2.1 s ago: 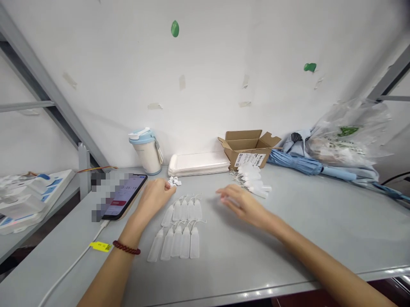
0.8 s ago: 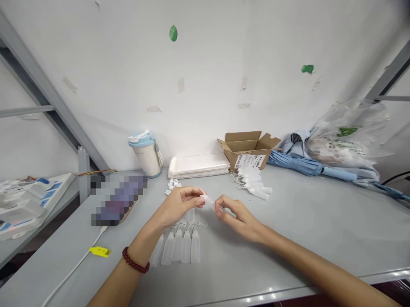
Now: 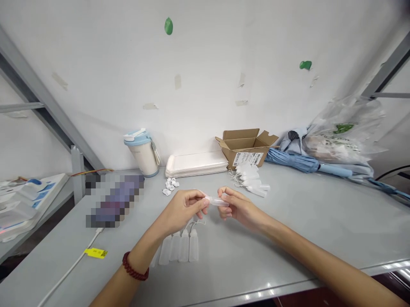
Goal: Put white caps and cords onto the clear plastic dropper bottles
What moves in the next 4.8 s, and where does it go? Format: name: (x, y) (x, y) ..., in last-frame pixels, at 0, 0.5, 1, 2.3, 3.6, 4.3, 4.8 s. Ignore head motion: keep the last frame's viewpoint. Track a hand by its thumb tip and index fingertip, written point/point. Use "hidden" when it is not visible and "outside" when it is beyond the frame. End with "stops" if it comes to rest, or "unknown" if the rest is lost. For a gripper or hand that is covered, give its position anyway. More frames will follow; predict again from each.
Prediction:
clear plastic dropper bottle: (217, 201) (220, 199) (219, 199) (220, 204) (256, 173) (252, 176) hidden
small white cap: (208, 199) (210, 198) (210, 199) (213, 205) hidden hidden hidden
small white cap: hidden hidden hidden hidden hidden (170, 193) (186, 189)
left hand: (211, 200)/(210, 208) (212, 198)/(212, 207) (212, 196)/(209, 214) (216, 207)/(210, 219) unknown
right hand: (222, 195)/(223, 199) (223, 191)/(224, 197) (219, 201)/(217, 200) (221, 196)/(231, 209) (254, 172)/(249, 170) (258, 178)/(253, 175) (204, 243)/(195, 231)

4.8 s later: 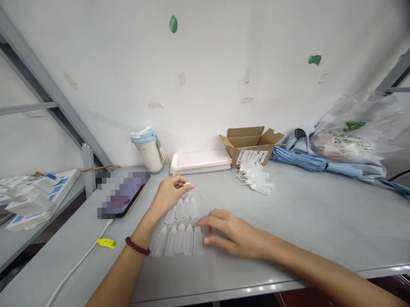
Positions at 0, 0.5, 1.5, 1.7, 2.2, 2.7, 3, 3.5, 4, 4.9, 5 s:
clear plastic dropper bottle: (198, 240) (212, 216) (221, 203) (221, 204) (222, 204) (220, 198) stops
small white cap: (190, 185) (198, 190) (213, 199) (213, 199) (215, 200) (211, 198) (212, 199) (212, 201) (214, 203) (217, 201) (216, 200)
left hand: (194, 184)/(189, 186) (203, 191)/(202, 189) (214, 201)/(217, 200) (214, 196)/(213, 207) (217, 199)/(216, 206) (216, 198)/(214, 201) (216, 194)/(214, 208) (216, 192)/(216, 206) (219, 198)/(217, 215) (219, 202)/(215, 213) (219, 201)/(216, 209)
right hand: (207, 237)/(198, 226) (209, 233)/(210, 230) (224, 197)/(225, 201) (224, 198)/(225, 202) (223, 197)/(227, 201) (224, 197)/(220, 198) (226, 195)/(220, 196) (228, 197)/(221, 195) (228, 196)/(221, 196) (227, 190)/(228, 203) (227, 189)/(227, 201)

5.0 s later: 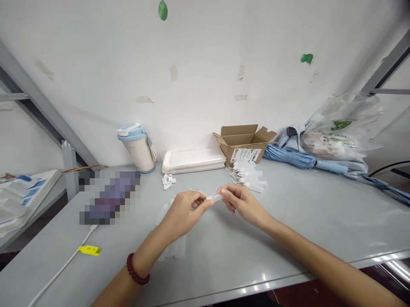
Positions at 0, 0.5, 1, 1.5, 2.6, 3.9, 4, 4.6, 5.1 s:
clear plastic dropper bottle: (215, 198) (249, 161) hidden hidden hidden hidden hidden hidden hidden
clear plastic dropper bottle: (180, 247) (180, 247) (180, 247) (179, 243) (212, 198) (214, 192) stops
small white cap: hidden hidden hidden (166, 191) (199, 197) (203, 184) (203, 186) (208, 193) (208, 192)
left hand: (212, 200)/(209, 208) (163, 181)/(166, 183) (165, 189)/(169, 184) (166, 192)/(167, 192) (203, 198)/(202, 199) (205, 186)/(207, 184) (206, 186)/(207, 185) (211, 194)/(210, 193) (208, 196)/(213, 195)
right hand: (220, 189)/(220, 200) (247, 160)/(242, 155) (220, 195)/(213, 187) (186, 268)/(181, 244) (212, 206)/(209, 206) (218, 193)/(214, 192) (218, 193)/(213, 194) (220, 185)/(217, 191) (221, 184)/(218, 191)

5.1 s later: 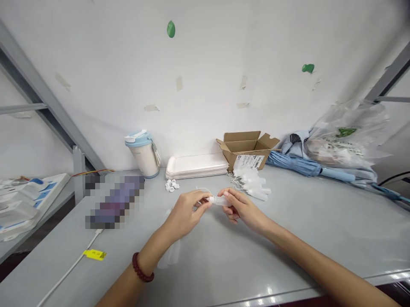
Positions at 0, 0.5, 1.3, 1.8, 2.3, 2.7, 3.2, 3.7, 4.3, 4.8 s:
clear plastic dropper bottle: (219, 200) (221, 201) (219, 202) (219, 203) (219, 203) (219, 204) (253, 171) (251, 171) hidden hidden
clear plastic dropper bottle: (190, 213) (190, 213) (190, 213) (190, 213) (190, 213) (190, 213) (190, 213) (190, 213) (191, 212) (207, 195)
small white cap: hidden hidden hidden hidden hidden hidden hidden hidden (170, 190) (189, 191)
left hand: (211, 203)/(216, 202) (215, 205)/(216, 211) (216, 201)/(212, 217) (215, 203)/(210, 219) (216, 205)/(211, 220) (215, 205)/(213, 215) (166, 186)/(169, 181) (167, 191)/(173, 189) (170, 191)/(173, 190) (191, 191)/(190, 190)
right hand: (224, 191)/(221, 198) (226, 190)/(222, 199) (222, 196)/(219, 198) (223, 196)/(222, 208) (222, 195)/(226, 209) (222, 194)/(225, 208) (251, 168)/(246, 163) (251, 170)/(246, 166) (196, 219)/(191, 215) (209, 209)/(205, 210)

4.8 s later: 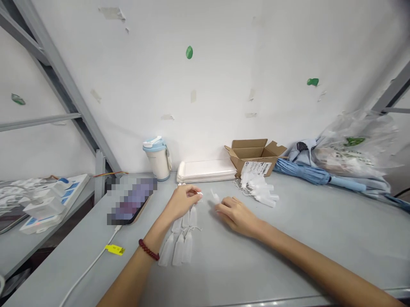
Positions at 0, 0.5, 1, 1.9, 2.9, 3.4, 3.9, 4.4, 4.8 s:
clear plastic dropper bottle: (216, 199) (218, 204) (225, 209) (228, 206) (225, 203) (226, 204) (233, 186) (257, 176) (253, 176)
small white cap: (200, 194) (213, 200) (218, 205) (220, 204) (218, 203) (220, 206) (228, 185) hidden hidden
left hand: (202, 194)/(201, 193) (216, 200)/(216, 197) (222, 207)/(221, 204) (225, 205)/(225, 210) (223, 204)/(221, 213) (223, 203)/(220, 217) (203, 194)/(203, 201) (186, 195)/(190, 193) (189, 195)/(189, 194)
right hand: (219, 212)/(215, 213) (229, 217)/(226, 220) (233, 205)/(234, 206) (233, 199)/(234, 204) (231, 202)/(226, 204) (231, 201)/(226, 204) (241, 186)/(237, 187) (261, 175)/(254, 171) (256, 177)/(250, 173)

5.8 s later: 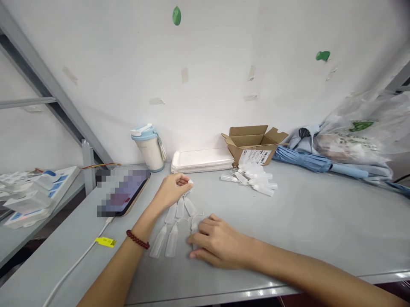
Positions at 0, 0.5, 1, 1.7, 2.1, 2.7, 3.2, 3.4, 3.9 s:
clear plastic dropper bottle: (194, 227) (215, 196) (215, 200) (222, 197) (223, 198) (224, 196) (225, 193) (220, 195) (222, 196)
small white cap: (190, 182) (197, 185) (207, 192) (212, 192) (212, 194) stops
left hand: (194, 184)/(191, 183) (202, 187)/(199, 187) (209, 192)/(210, 195) (212, 189)/(209, 202) (212, 190)/(208, 204) (215, 191)/(206, 207) (216, 193)/(209, 206) (216, 195)/(211, 202) (219, 197)/(213, 204)
right hand: (190, 258)/(192, 246) (214, 212)/(211, 213) (217, 206)/(218, 210) (223, 193)/(224, 193) (222, 192)/(224, 194) (218, 194)/(222, 198) (220, 190)/(223, 196) stops

